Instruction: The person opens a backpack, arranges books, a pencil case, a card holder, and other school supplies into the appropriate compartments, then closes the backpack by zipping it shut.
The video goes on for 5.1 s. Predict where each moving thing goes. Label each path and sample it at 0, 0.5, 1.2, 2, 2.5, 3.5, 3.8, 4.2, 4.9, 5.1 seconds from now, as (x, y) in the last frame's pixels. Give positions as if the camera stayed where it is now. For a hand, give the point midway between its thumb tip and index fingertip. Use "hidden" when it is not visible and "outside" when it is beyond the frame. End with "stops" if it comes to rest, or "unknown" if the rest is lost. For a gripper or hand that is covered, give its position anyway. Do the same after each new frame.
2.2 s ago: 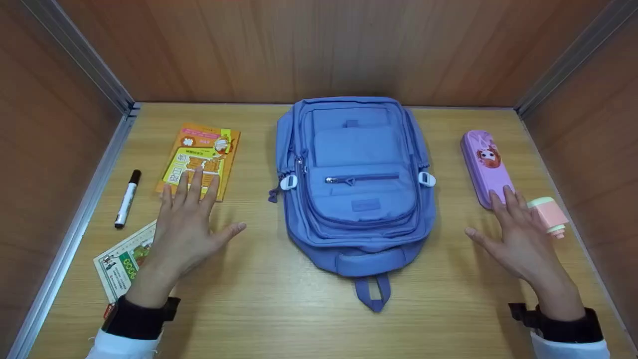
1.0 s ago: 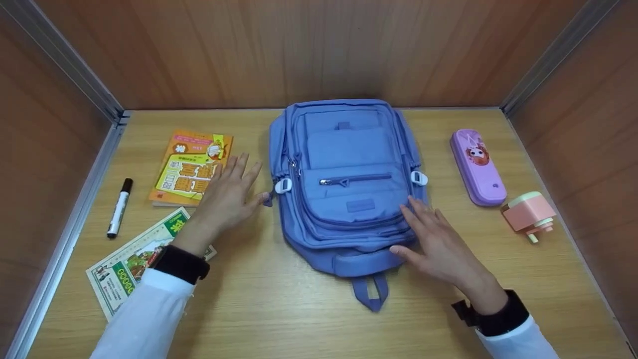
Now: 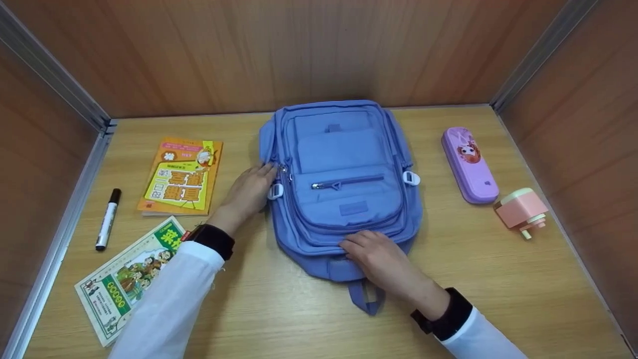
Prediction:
blue backpack: (341, 189) (341, 191) (338, 190) (331, 184) (329, 183) (321, 179) stops
left hand: (264, 177) (263, 186) (266, 210) (274, 228) (279, 234) (279, 241) stops
right hand: (338, 252) (356, 249) (382, 238) (400, 213) (378, 239) (378, 221) (377, 216) (370, 219) (323, 259) (324, 258)

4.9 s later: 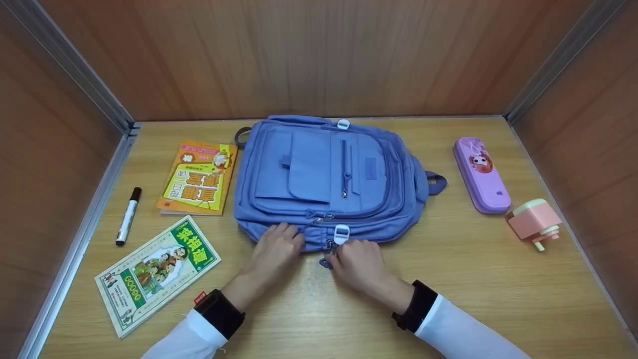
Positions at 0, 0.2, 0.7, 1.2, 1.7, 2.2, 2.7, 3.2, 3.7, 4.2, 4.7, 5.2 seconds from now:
left hand: (290, 241) (291, 241) (289, 241) (289, 240) (288, 239) (288, 238) (288, 238) (281, 231) (276, 224) (308, 237) (359, 257) (342, 258)
right hand: (333, 262) (333, 261) (351, 255) (368, 249) (395, 244) (422, 229) (429, 220) (423, 243) (410, 268) (391, 280) (381, 282) (399, 277)

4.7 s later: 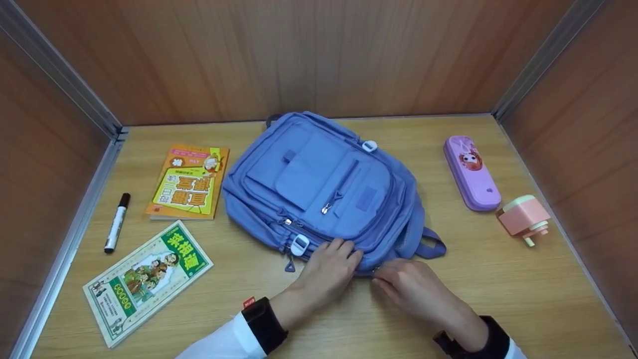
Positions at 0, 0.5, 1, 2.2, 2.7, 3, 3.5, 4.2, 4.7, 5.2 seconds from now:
left hand: (352, 258) (335, 259) (324, 260) (296, 257) (284, 247) (276, 241) (310, 256) (326, 257) stops
right hand: (373, 282) (391, 276) (404, 267) (417, 263) (419, 260) (420, 258) (414, 256) (421, 236) (418, 211) (411, 193)

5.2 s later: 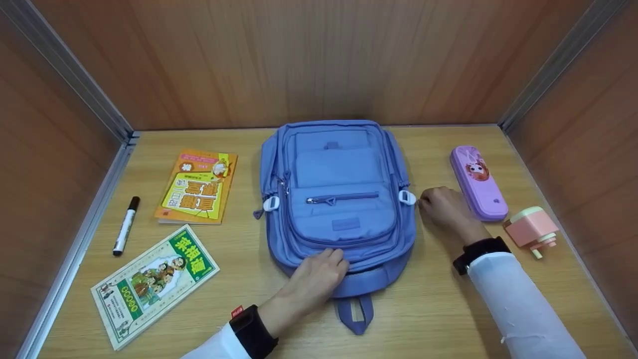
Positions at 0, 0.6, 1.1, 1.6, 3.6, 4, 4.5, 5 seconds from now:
green and white book: (155, 284) (155, 284) (155, 284) (155, 284) (156, 282) (164, 283) (216, 300) (277, 296)
left hand: (330, 267) (329, 265) (320, 249) (326, 236) (126, 287) (125, 277) (180, 282) (242, 275)
right hand: (417, 202) (414, 190) (379, 229) (376, 236) (374, 211) stops

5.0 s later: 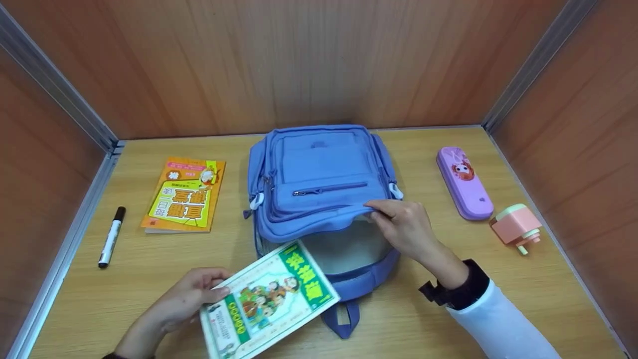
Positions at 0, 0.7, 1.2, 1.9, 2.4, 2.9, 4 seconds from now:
green and white book: (267, 302) (323, 247) hidden hidden hidden hidden hidden
left hand: (232, 283) (289, 240) unknown
right hand: (363, 210) (364, 212) (363, 216) (364, 216) (365, 225) (363, 227) (362, 229)

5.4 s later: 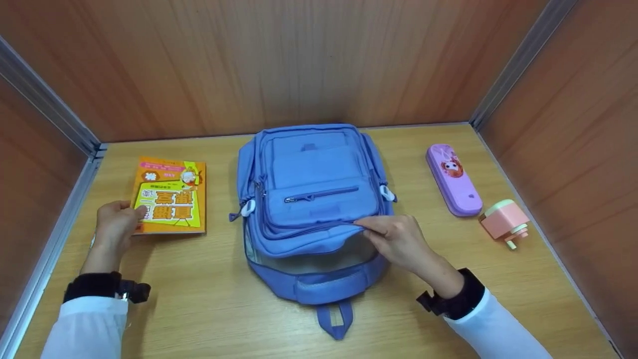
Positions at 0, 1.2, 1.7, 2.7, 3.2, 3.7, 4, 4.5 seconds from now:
orange and yellow book: (169, 196) (261, 255) (294, 300) (311, 246) (338, 237) hidden hidden hidden
left hand: (135, 205) (227, 235) (265, 267) (278, 236) (282, 239) unknown
right hand: (355, 228) (352, 205) (351, 199) (353, 205) (353, 212) (355, 216) (356, 218) (356, 237)

